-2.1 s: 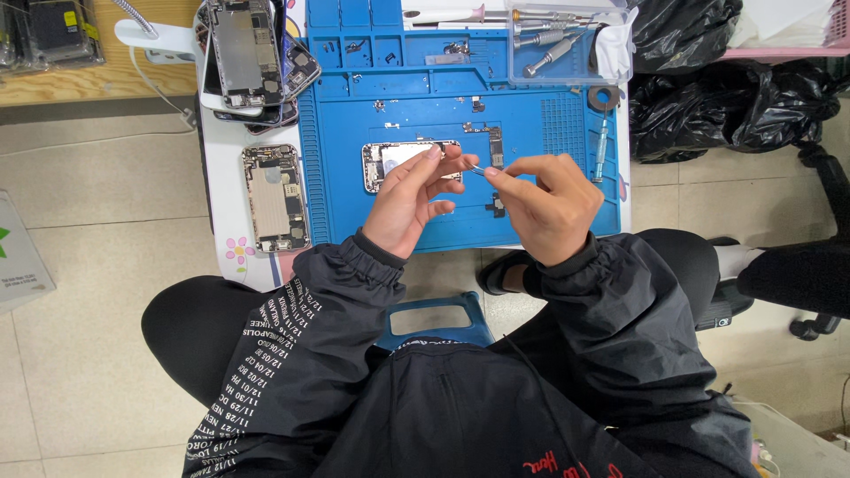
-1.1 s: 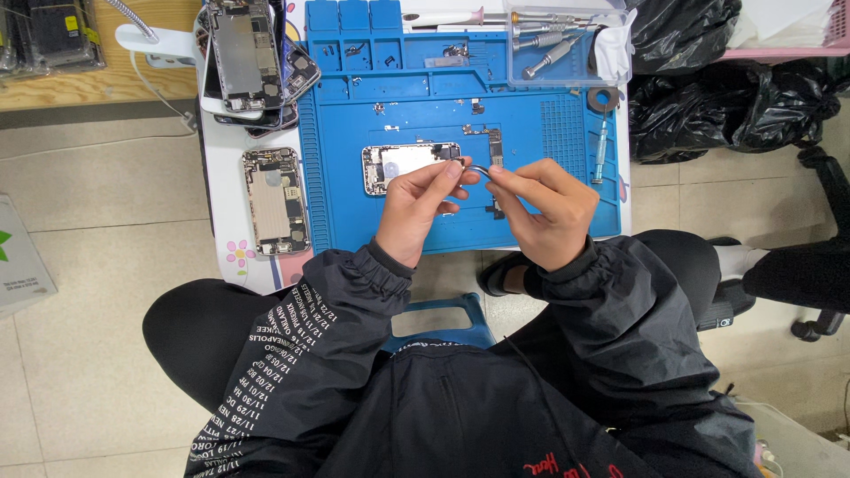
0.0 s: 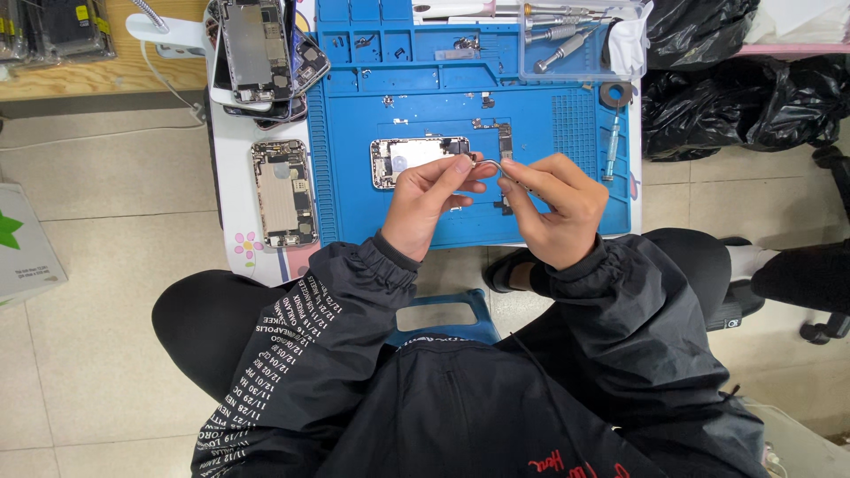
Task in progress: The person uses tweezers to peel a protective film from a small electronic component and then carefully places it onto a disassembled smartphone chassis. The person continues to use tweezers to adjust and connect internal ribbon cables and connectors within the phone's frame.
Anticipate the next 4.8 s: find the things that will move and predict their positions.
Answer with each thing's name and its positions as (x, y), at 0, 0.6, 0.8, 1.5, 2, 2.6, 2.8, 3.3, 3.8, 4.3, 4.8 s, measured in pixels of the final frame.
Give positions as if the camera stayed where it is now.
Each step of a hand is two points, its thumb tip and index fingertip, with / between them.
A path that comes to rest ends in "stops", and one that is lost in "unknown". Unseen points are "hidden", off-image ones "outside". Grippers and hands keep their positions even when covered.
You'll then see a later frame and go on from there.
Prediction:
curved metal tweezers: (509, 175) (507, 178) (507, 176) (493, 183) (503, 184) (502, 189) (505, 186) (526, 159) (545, 143) (537, 146) (526, 155)
tiny electronic component: (471, 157) (470, 156) (471, 158) (469, 173) (471, 172) (474, 177) (475, 171) (460, 148) (390, 74) hidden hidden
left hand: (469, 162)/(482, 155) (466, 162)/(479, 155) (465, 162)/(478, 156) (478, 176)/(481, 173) (477, 178)/(485, 181) (472, 180)/(477, 178) (477, 178)/(485, 177) (458, 155)/(464, 148) (385, 77)/(381, 75) (371, 79)/(360, 96) (371, 81)/(368, 103)
right hand: (502, 172)/(500, 164) (502, 173)/(498, 166) (502, 172)/(496, 165) (495, 183)/(486, 180) (497, 183)/(487, 188) (496, 183)/(488, 194) (498, 184)/(493, 192) (531, 159)/(525, 165) (551, 149)/(545, 151) (543, 149)/(537, 154) (530, 160)/(526, 159)

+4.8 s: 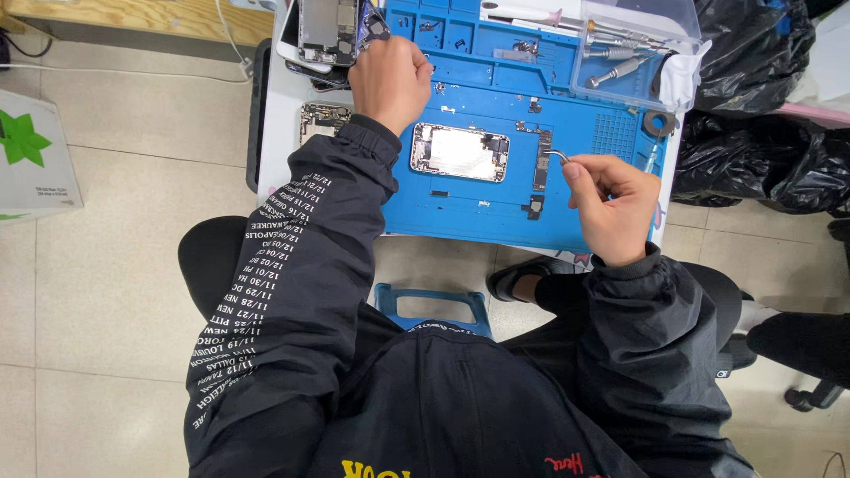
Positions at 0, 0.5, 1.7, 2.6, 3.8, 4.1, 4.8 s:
curved metal tweezers: (567, 161) (563, 161) (568, 145) (562, 160) (564, 165) (576, 160) (547, 186)
open silver smartphone chassis: (460, 153) (460, 153) (471, 157) (472, 151) (508, 206) (502, 202) (499, 198)
black phone speaker module: (495, 143) (495, 143) (497, 144) (500, 142) (518, 161) (505, 155) (500, 152)
left hand: (425, 65)/(418, 85) (426, 62)/(411, 88) (485, 177)/(489, 144) (484, 181)/(496, 134) (525, 179)/(542, 123) (511, 170)/(524, 128) (501, 167)/(518, 121)
right hand: (571, 166)/(566, 165) (566, 165)/(562, 165) (569, 150)/(569, 151) (542, 159)/(542, 159) (540, 162)/(533, 174) (581, 155)/(558, 155) (535, 178)/(533, 175)

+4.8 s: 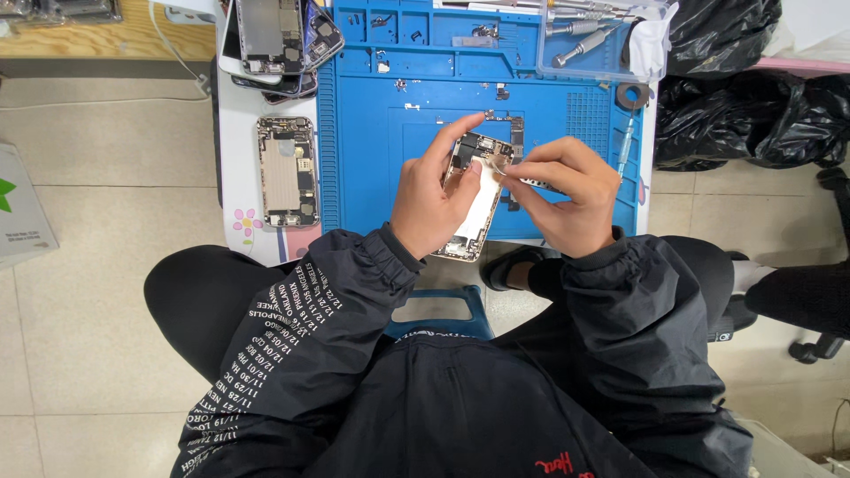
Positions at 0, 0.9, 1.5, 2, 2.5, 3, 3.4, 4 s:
curved metal tweezers: (518, 179) (517, 180) (513, 175) (511, 174) (507, 179) (510, 173) (505, 172) (501, 168)
open silver smartphone chassis: (471, 198) (471, 202) (471, 203) (469, 210) (468, 216) (469, 208) (468, 210) (466, 204)
black phone speaker module: (466, 149) (468, 154) (469, 158) (472, 164) (476, 170) (473, 161) (480, 161) (480, 155)
left hand: (470, 164)/(480, 115) (474, 170)/(481, 120) (477, 171)/(488, 122) (477, 180)/(493, 128) (482, 186)/(501, 138) (479, 176)/(490, 126) (478, 178)/(491, 131) (472, 177)/(474, 125)

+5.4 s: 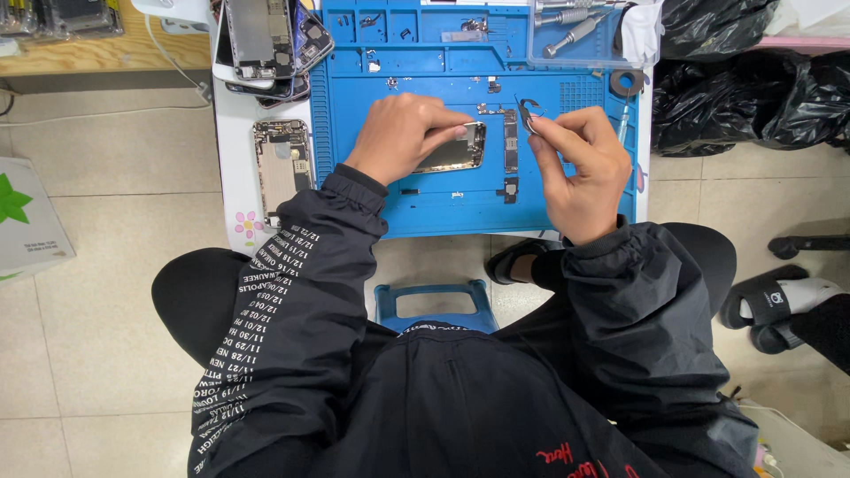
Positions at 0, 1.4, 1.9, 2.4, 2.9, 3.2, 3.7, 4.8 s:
curved metal tweezers: (534, 129) (509, 143) (491, 156) (526, 158) (513, 162) (509, 164) (508, 175) (520, 182)
black phone speaker module: (525, 113) (501, 126) (448, 134) (457, 148) (461, 150) (461, 149) (462, 147) (471, 162)
left hand: (464, 128)/(474, 122) (506, 172)/(496, 120) (471, 137)/(472, 121) (484, 156)/(491, 142) (488, 159)/(495, 150) (485, 161)/(494, 164) (483, 164)/(495, 164) (488, 177)/(501, 170)
right hand: (538, 134)/(534, 118) (518, 143)/(502, 133) (501, 158)/(476, 147) (522, 156)/(517, 150) (512, 161)/(503, 154) (509, 163)/(500, 155) (505, 169)/(495, 170) (509, 180)/(494, 167)

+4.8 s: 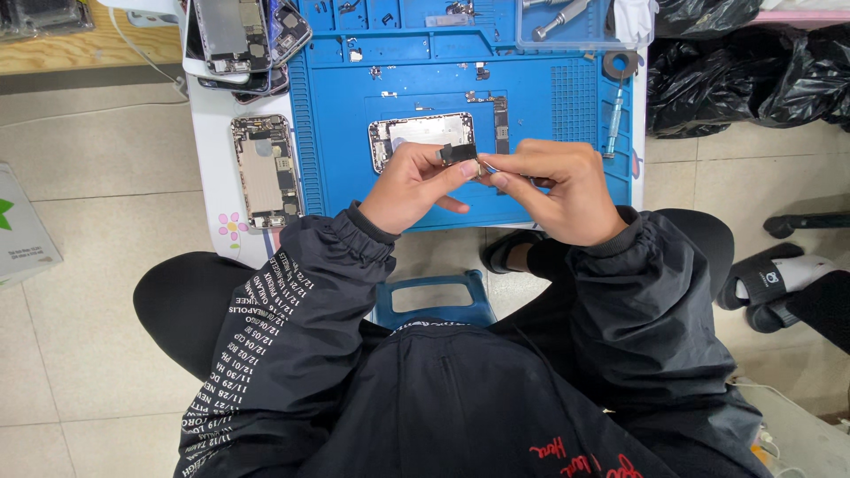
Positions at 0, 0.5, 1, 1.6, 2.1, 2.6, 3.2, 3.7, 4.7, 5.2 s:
curved metal tweezers: (509, 174) (505, 174) (499, 175) (502, 177) (501, 183) stops
left hand: (476, 169)/(489, 161) (477, 170)/(488, 161) (473, 169)/(484, 158) (472, 171)/(482, 163) (470, 178)/(481, 177) (472, 178)/(485, 173) (471, 177)/(485, 171) (474, 184)/(485, 178) (468, 187)/(479, 182) (469, 183)/(478, 184)
right hand: (498, 172)/(481, 159) (498, 172)/(481, 158) (492, 173)/(477, 158) (486, 173)/(471, 160) (485, 189)/(475, 172) (482, 183)/(472, 175) (484, 187)/(472, 169) (481, 187)/(475, 184) (481, 190)/(462, 186) (482, 187)/(464, 182)

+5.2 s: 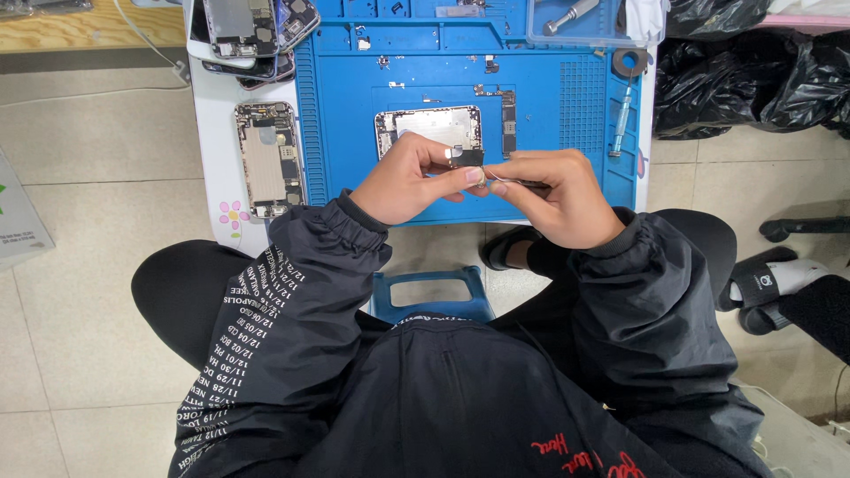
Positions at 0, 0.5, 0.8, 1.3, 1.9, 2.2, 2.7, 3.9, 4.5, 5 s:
black phone speaker module: (465, 158) (464, 152) (462, 145) (463, 146) (463, 151) (462, 152) (463, 150) (463, 140) stops
left hand: (478, 176)/(486, 178) (481, 170)/(491, 169) (480, 165)/(489, 161) (478, 166)/(487, 167) (472, 172)/(476, 182) (472, 171)/(476, 179) (474, 171)/(480, 176) (480, 157)/(493, 150) stops
right hand: (492, 181)/(475, 175) (493, 175)/(474, 167) (493, 172)/(475, 157) (491, 178)/(472, 163) (492, 176)/(480, 176) (495, 176)/(476, 177) (491, 179)/(476, 180) (493, 170)/(480, 152) stops

